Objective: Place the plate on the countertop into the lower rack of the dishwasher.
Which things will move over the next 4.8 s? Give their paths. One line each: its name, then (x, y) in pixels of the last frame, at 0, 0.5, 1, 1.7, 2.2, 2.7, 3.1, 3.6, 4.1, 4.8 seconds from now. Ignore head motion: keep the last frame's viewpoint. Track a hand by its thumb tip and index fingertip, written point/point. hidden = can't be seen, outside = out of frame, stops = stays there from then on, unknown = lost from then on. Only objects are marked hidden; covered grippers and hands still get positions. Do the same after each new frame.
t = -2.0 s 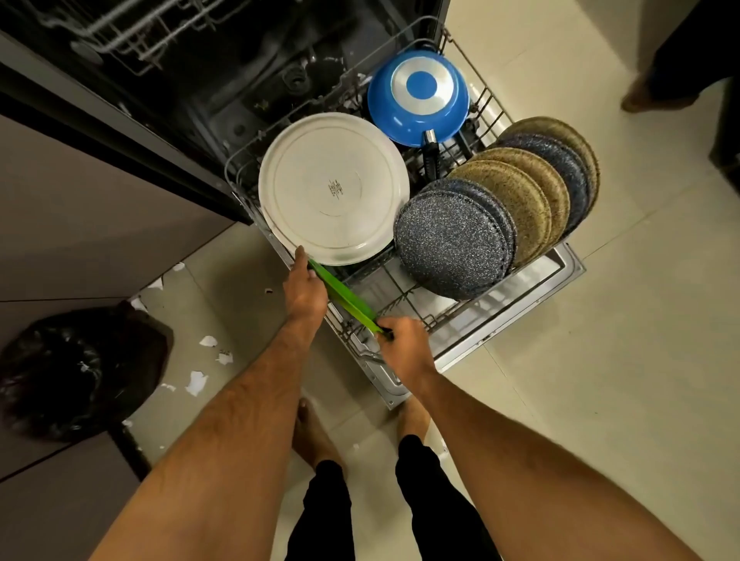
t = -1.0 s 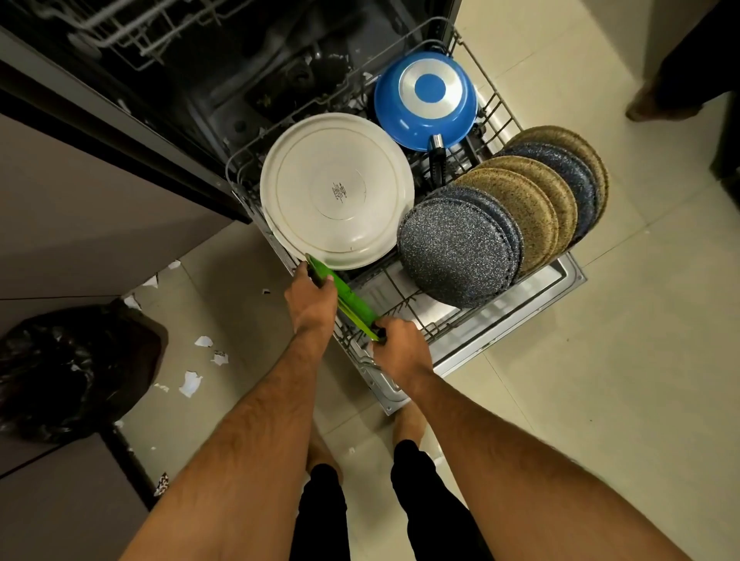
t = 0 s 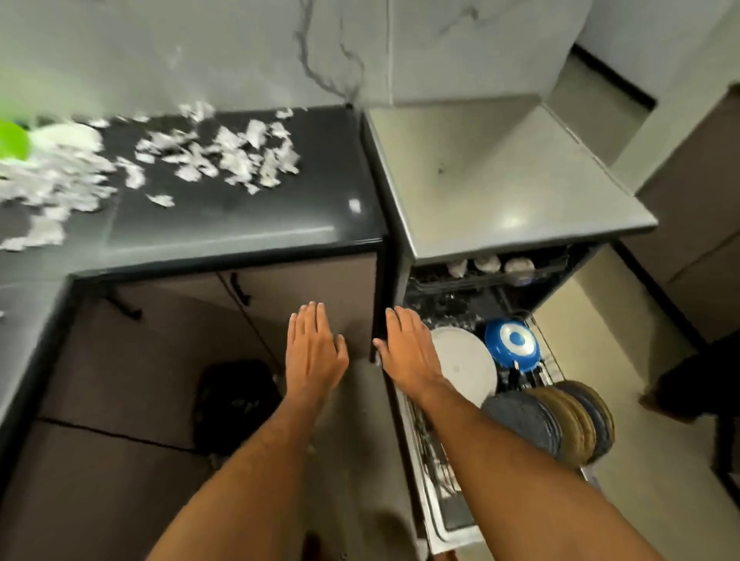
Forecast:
left hand: (338, 338)/(315, 306) (75, 236)/(16, 194) outside outside outside outside outside outside outside outside
right hand: (377, 338)/(392, 308) (163, 222)/(175, 172) (32, 165)/(30, 120) outside outside outside outside outside outside outside

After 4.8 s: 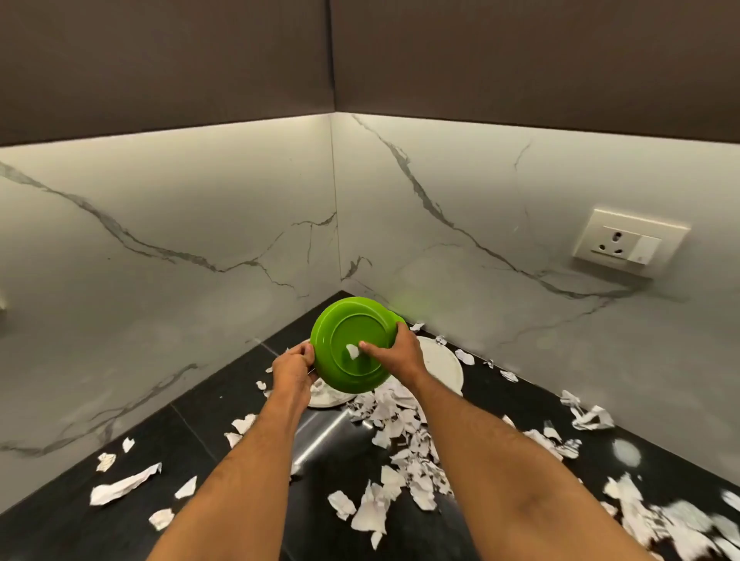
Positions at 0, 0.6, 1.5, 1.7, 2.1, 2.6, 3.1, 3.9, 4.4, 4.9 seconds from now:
round green plastic plate: (355, 344) (455, 442) outside outside outside hidden hidden hidden hidden hidden
left hand: (317, 358)/(321, 349) (395, 430)/(407, 430) outside outside outside unknown
right hand: (357, 345)/(386, 329) (435, 447)/(517, 404) outside outside outside unknown

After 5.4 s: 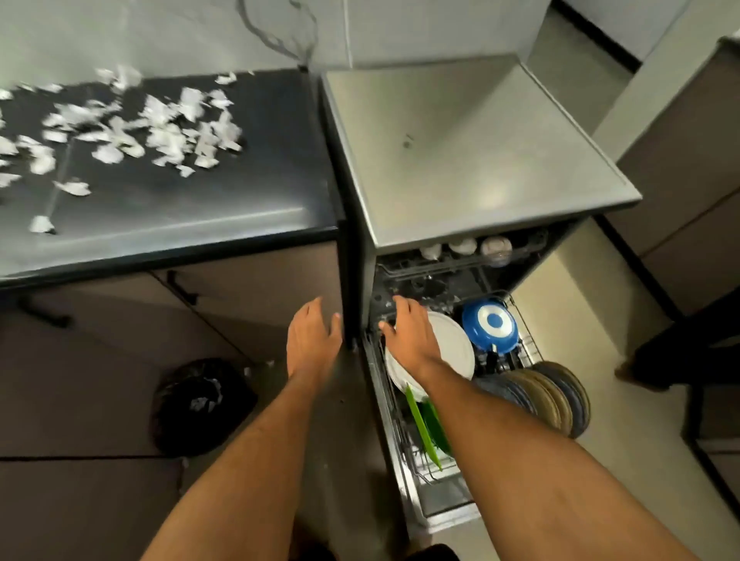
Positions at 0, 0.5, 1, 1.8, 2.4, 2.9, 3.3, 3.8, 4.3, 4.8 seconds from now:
green leaf-shaped dish: outside outside outside outside outside outside outside outside outside (18, 97)
left hand: (334, 315)/(316, 300) (65, 204)/(35, 187) outside outside outside outside outside outside outside outside
right hand: (385, 322)/(398, 299) (156, 188)/(174, 146) outside outside outside outside outside outside outside outside/(9, 30)

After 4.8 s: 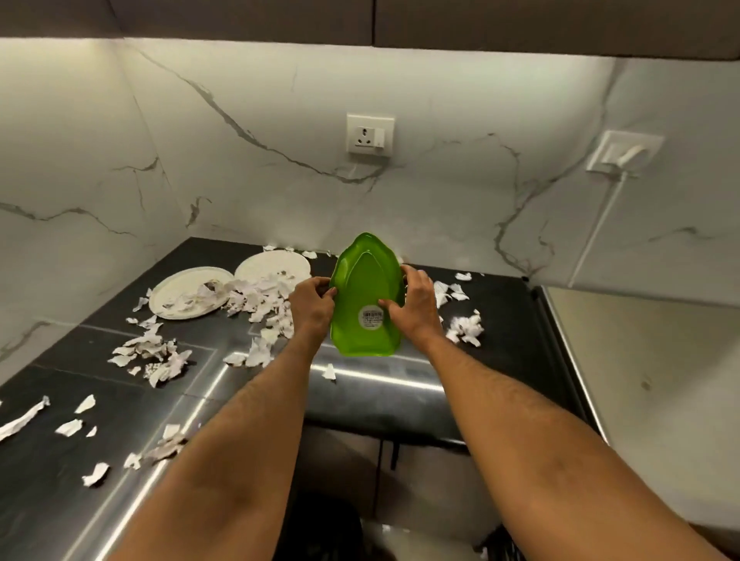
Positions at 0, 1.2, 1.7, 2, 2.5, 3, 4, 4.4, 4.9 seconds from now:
green leaf-shaped dish: (367, 296) outside outside outside outside outside outside hidden hidden
left hand: (335, 293)/(332, 285) outside outside outside outside outside outside (526, 504)/(506, 462) (321, 369)/(297, 340)
right hand: (380, 306)/(402, 274) outside outside outside outside outside outside (603, 555)/(625, 526) (386, 382)/(404, 349)

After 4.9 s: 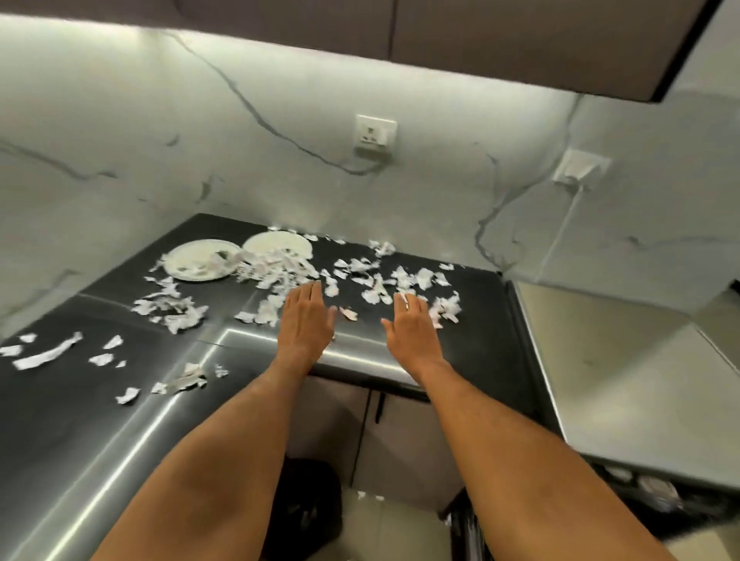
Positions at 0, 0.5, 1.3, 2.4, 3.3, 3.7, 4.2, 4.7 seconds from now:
white round plate: (202, 260) (202, 260) (202, 260) (209, 252) (204, 198) (218, 204) (270, 226) (328, 259)
left hand: (335, 310)/(317, 287) (251, 268)/(230, 251) (197, 248)/(178, 239) (173, 253)/(177, 248) (169, 202)/(168, 196) (169, 223)/(176, 205) (222, 250)/(230, 233) (281, 276)/(280, 263)
right hand: (385, 325)/(401, 301) (296, 267)/(302, 243) (242, 232)/(243, 217) (232, 242)/(230, 239) (239, 204)/(239, 191) (261, 207)/(258, 204) (316, 230)/(307, 223) (375, 257)/(368, 249)

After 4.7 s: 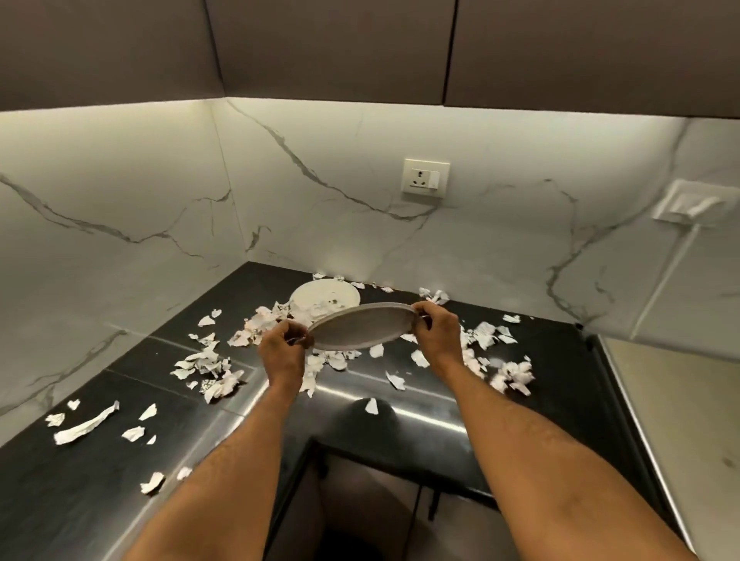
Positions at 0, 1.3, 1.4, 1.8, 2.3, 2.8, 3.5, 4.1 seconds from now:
white round plate: (363, 326) outside outside outside outside outside outside outside
left hand: (310, 345)/(309, 332) outside outside outside outside outside outside outside
right hand: (419, 320)/(409, 310) outside outside outside outside outside outside outside

